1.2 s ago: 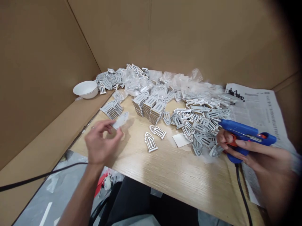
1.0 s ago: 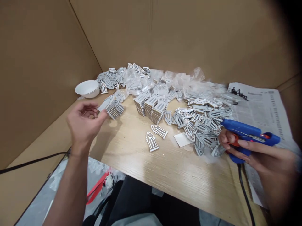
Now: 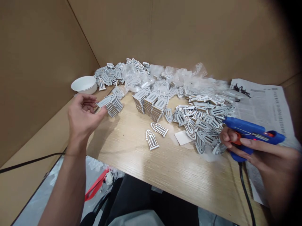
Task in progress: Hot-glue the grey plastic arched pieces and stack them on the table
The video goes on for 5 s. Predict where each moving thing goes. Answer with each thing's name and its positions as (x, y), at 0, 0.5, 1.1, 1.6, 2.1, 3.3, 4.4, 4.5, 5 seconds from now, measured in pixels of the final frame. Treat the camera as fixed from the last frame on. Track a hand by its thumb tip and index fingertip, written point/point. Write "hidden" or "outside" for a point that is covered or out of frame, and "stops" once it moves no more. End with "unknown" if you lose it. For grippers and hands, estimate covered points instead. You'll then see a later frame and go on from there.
blue hot glue gun: (248, 132) (248, 131) (248, 132) (247, 131) (247, 131) (253, 132) (261, 132) stops
grey arched piece: (152, 140) (152, 140) (152, 140) (152, 140) (152, 140) (140, 130) (102, 100) (104, 99) (105, 99)
left hand: (107, 106)/(98, 100) (107, 106)/(98, 99) (109, 110)/(100, 100) (108, 110)/(102, 101) (131, 124)/(125, 121) (140, 136)/(136, 132) (103, 106)/(99, 99) (103, 104)/(99, 98) (105, 104)/(101, 98)
right hand: (239, 141)/(235, 139) (239, 141)/(234, 139) (238, 139)/(234, 139) (238, 141)/(234, 138) (236, 141)/(233, 138) (249, 141)/(236, 140) (265, 143)/(249, 142) stops

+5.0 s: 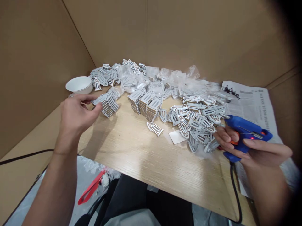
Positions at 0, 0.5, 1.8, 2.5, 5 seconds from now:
blue hot glue gun: (245, 131) (244, 130) (243, 130) (240, 130) (235, 134)
grey arched piece: (155, 129) (155, 129) (155, 129) (144, 130) (99, 99)
left hand: (100, 104)/(96, 99) (102, 106)/(98, 98) (150, 137)/(154, 132) (137, 135)/(143, 133) (102, 107)/(96, 96)
right hand: (248, 140)/(234, 139) (248, 141)/(234, 139) (248, 141)/(233, 139) (246, 142)/(230, 140) (236, 143)/(226, 141)

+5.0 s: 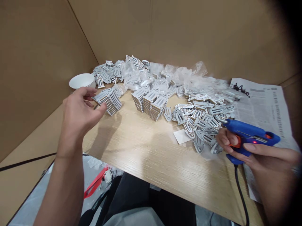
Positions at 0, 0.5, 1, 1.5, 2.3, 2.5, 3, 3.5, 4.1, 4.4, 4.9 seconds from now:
blue hot glue gun: (247, 135) (247, 134) (247, 134) (246, 134) (246, 134) (246, 135) (248, 135) (249, 135) (250, 134) (250, 133) (261, 131)
grey arched piece: (102, 96) (103, 95) (103, 96) (102, 96) (103, 95) (107, 94) (117, 92) (124, 91) (129, 89) (129, 89) (130, 86)
stack of grey arched pieces: (111, 103) (111, 103) (111, 103) (111, 103) (110, 102) (112, 100) (122, 100) (127, 98) (131, 96) (130, 97) (132, 93)
left hand: (105, 105)/(99, 93) (105, 103)/(97, 94) (105, 103)/(99, 95) (110, 117)/(97, 106) (114, 114)/(111, 111) (116, 114)/(113, 110) (123, 112)/(122, 109) (129, 111)/(127, 107) (132, 109)/(130, 104) (133, 109)/(130, 104) (169, 135)/(170, 130)
right hand: (247, 145)/(236, 142) (245, 146)/(234, 143) (246, 144)/(235, 142) (246, 145)/(236, 143) (244, 145)/(234, 143) (245, 145)/(235, 144) (245, 145)/(234, 142) (249, 145)/(236, 143) (249, 144)/(236, 143) (248, 145)/(235, 143) (255, 139)/(241, 138)

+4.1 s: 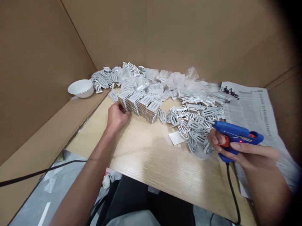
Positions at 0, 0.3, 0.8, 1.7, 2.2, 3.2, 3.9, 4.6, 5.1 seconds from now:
blue hot glue gun: (234, 134) (234, 133) (244, 130) (229, 154) (262, 119) (228, 125) (227, 134) (215, 138) (214, 137)
grey arched piece: hidden hidden hidden (176, 116) (196, 122) (197, 124) (186, 117) stops
left hand: (129, 113)/(127, 108) (130, 113)/(127, 108) (164, 137)/(165, 132) (175, 122)/(182, 118) (201, 123)/(193, 119) (210, 128)/(196, 127) (201, 122)/(184, 115) (198, 125)/(186, 126) (197, 125)/(186, 127)
right hand: (233, 143)/(223, 143) (233, 143)/(223, 143) (239, 138)/(227, 138) (217, 157)/(221, 157) (224, 122)/(236, 127) (201, 125)/(209, 125) (205, 131)/(200, 126) (202, 142)/(193, 128) (204, 143)/(192, 130)

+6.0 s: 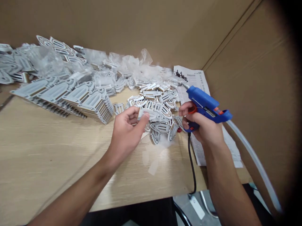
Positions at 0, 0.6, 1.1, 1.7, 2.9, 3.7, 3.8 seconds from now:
blue hot glue gun: (205, 107) (183, 127) (184, 126) (183, 126) (182, 127) (196, 124) (206, 114)
grey arched piece: (150, 116) (147, 115) (148, 116) (148, 115) (148, 115) (144, 117) (142, 118)
left hand: (153, 112)/(148, 118) (153, 115)/(147, 118) (154, 118)/(148, 121) (155, 120)/(149, 122) (153, 121)/(148, 122) (152, 120)/(145, 120) (150, 123)/(147, 111)
right hand: (184, 117)/(182, 111) (171, 137)/(163, 130) (170, 137)/(169, 135) (169, 138)/(168, 134) (166, 139)/(168, 129) (178, 124)/(181, 123) (184, 118)/(188, 116)

